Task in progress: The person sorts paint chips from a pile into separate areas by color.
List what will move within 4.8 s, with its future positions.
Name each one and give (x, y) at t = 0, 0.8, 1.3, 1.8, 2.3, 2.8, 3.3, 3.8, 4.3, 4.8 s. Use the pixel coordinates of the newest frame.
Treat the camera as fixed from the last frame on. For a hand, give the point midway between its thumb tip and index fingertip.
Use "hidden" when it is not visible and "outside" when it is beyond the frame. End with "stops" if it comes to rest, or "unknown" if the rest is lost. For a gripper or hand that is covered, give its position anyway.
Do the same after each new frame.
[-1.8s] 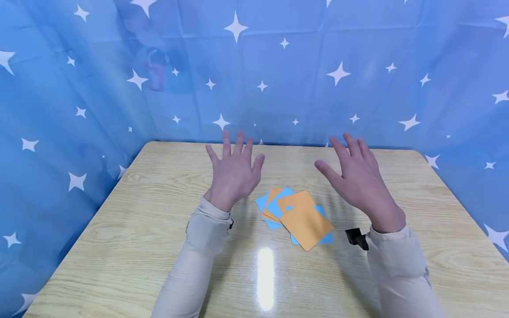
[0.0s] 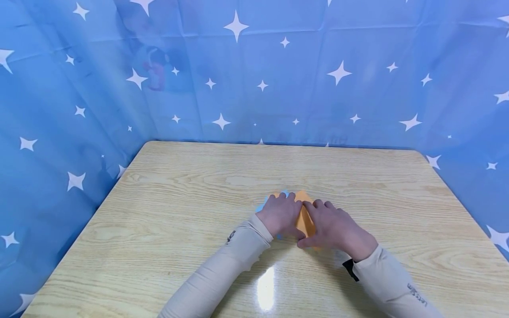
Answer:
orange paint chip: (306, 220) (308, 221) (306, 217) (307, 211) (305, 207) (269, 195) (221, 191) (208, 199) (206, 210) (207, 211)
left hand: (307, 225) (305, 228) (309, 220) (306, 216) (302, 215) (270, 201) (227, 196) (214, 203) (213, 214) (212, 216)
right hand: (307, 226) (312, 224) (312, 216) (315, 213) (313, 214) (278, 201) (234, 197) (221, 204) (220, 217) (221, 219)

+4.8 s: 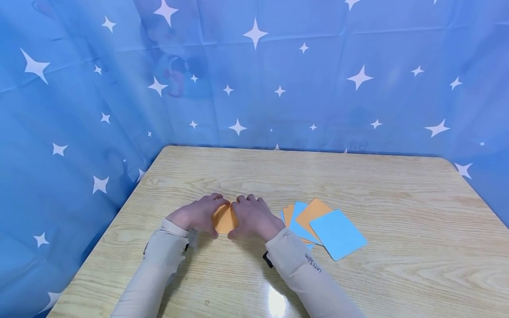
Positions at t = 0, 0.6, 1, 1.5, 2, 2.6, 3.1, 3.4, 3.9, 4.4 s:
blue paint chip: (339, 235) (339, 235) (339, 235) (339, 235) (345, 236) (342, 234) (344, 229) (342, 218) (321, 200) (325, 197)
left hand: (229, 222) (238, 216) (277, 207) (318, 214) (342, 229) (337, 233) (346, 229) (340, 223) (316, 205) (322, 202)
right hand: (237, 224) (242, 217) (281, 207) (328, 204) (343, 229) (345, 234) (345, 225) (342, 220) (321, 205) (327, 203)

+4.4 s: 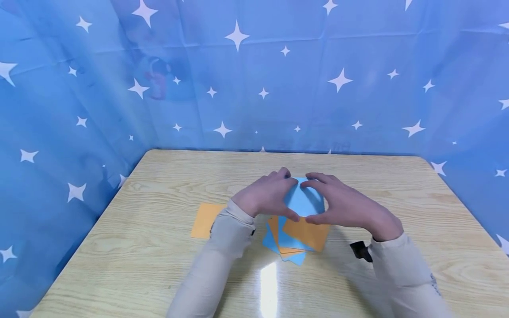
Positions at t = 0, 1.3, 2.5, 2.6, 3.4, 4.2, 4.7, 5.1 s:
blue paint chip: (304, 198) (376, 225) (367, 226) stops
orange paint chip: (307, 231) (307, 231) (307, 231) (307, 231) (307, 230) (308, 227) (307, 224) (299, 213)
left hand: (305, 202) (374, 238) (321, 215) (314, 214) (303, 232) (308, 227) (302, 229) (294, 218)
right hand: (310, 204) (375, 230) (331, 209) (327, 209) (309, 230) (311, 224) (312, 226) (305, 219)

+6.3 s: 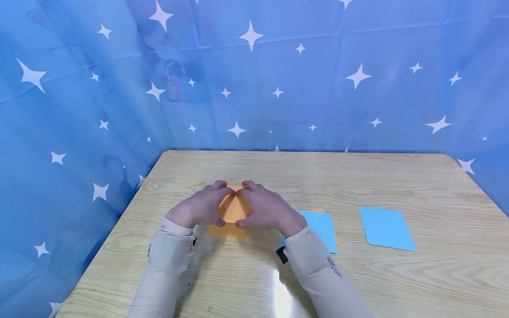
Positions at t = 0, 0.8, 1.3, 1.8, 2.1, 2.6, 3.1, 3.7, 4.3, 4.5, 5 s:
orange paint chip: (234, 205) (232, 217) stops
blue paint chip: (317, 231) (317, 231) (317, 231) (317, 231) (317, 231) (317, 231) (317, 231) (316, 230) (316, 228) (316, 226) (319, 205)
left hand: (235, 209) (237, 219) (236, 223) (246, 214) (265, 213) (296, 212) (315, 225) (315, 227) (316, 229) (316, 226) (314, 210)
right hand: (242, 208) (243, 221) (242, 222) (248, 215) (272, 212) (315, 214) (318, 226) (317, 227) (319, 230) (319, 226) (321, 209)

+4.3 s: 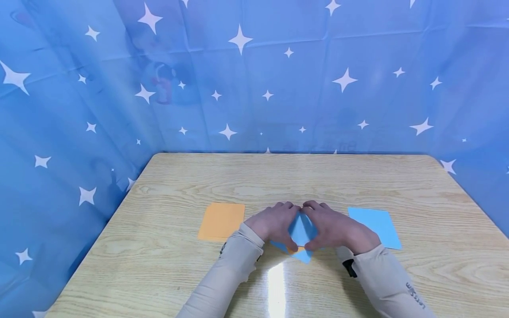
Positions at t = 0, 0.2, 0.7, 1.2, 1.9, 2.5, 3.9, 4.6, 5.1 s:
blue paint chip: (302, 228) (302, 226) (303, 205) (305, 204) (372, 210) (378, 224) (376, 228) stops
left hand: (306, 229) (306, 226) (303, 211) (304, 210) (364, 215) (380, 230) (326, 212) (297, 226) (297, 231)
right hand: (308, 230) (308, 226) (309, 209) (311, 209) (368, 215) (377, 228) (334, 216) (308, 225) (310, 227)

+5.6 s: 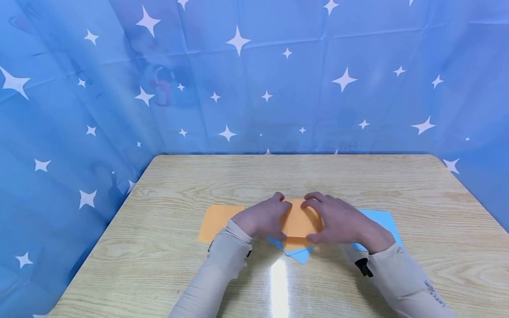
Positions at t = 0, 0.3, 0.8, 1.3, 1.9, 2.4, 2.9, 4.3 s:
orange paint chip: (300, 218) (299, 210) (285, 205) (232, 202) (219, 218) (219, 222) stops
orange paint chip: (299, 243) (299, 243) (299, 243) (299, 243) (299, 243) (299, 243) (299, 243) (315, 237)
left hand: (294, 226) (293, 218) (279, 211) (228, 205) (214, 223) (216, 230) (239, 212) (304, 236)
right hand: (311, 223) (310, 216) (297, 209) (244, 205) (228, 223) (230, 231) (253, 218) (309, 233)

